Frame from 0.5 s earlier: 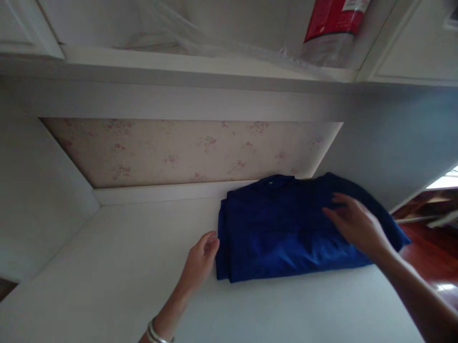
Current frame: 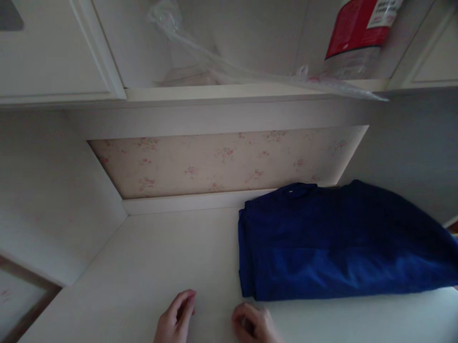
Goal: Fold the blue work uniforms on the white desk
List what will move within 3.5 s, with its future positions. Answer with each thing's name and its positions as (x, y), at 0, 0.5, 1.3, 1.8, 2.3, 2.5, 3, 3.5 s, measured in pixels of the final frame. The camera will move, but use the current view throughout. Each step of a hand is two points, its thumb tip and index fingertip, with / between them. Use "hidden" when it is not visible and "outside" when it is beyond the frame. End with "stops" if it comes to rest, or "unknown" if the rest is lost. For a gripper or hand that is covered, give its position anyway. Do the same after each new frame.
left hand: (194, 298)/(196, 296) (200, 301)/(203, 302) (201, 304)/(204, 302) stops

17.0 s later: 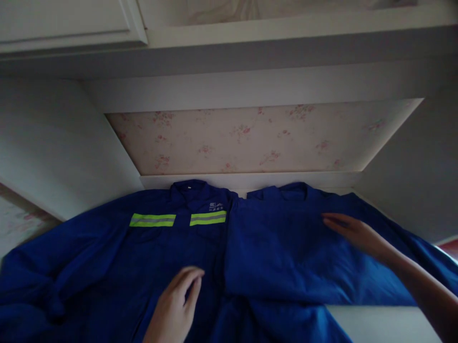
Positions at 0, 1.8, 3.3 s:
blue work jacket: (311, 250) (315, 267) (171, 266)
left hand: (203, 284)/(209, 277) (242, 255)/(233, 246) unknown
right hand: (324, 223)/(321, 218) (404, 254)/(403, 247) (227, 207)/(230, 202)

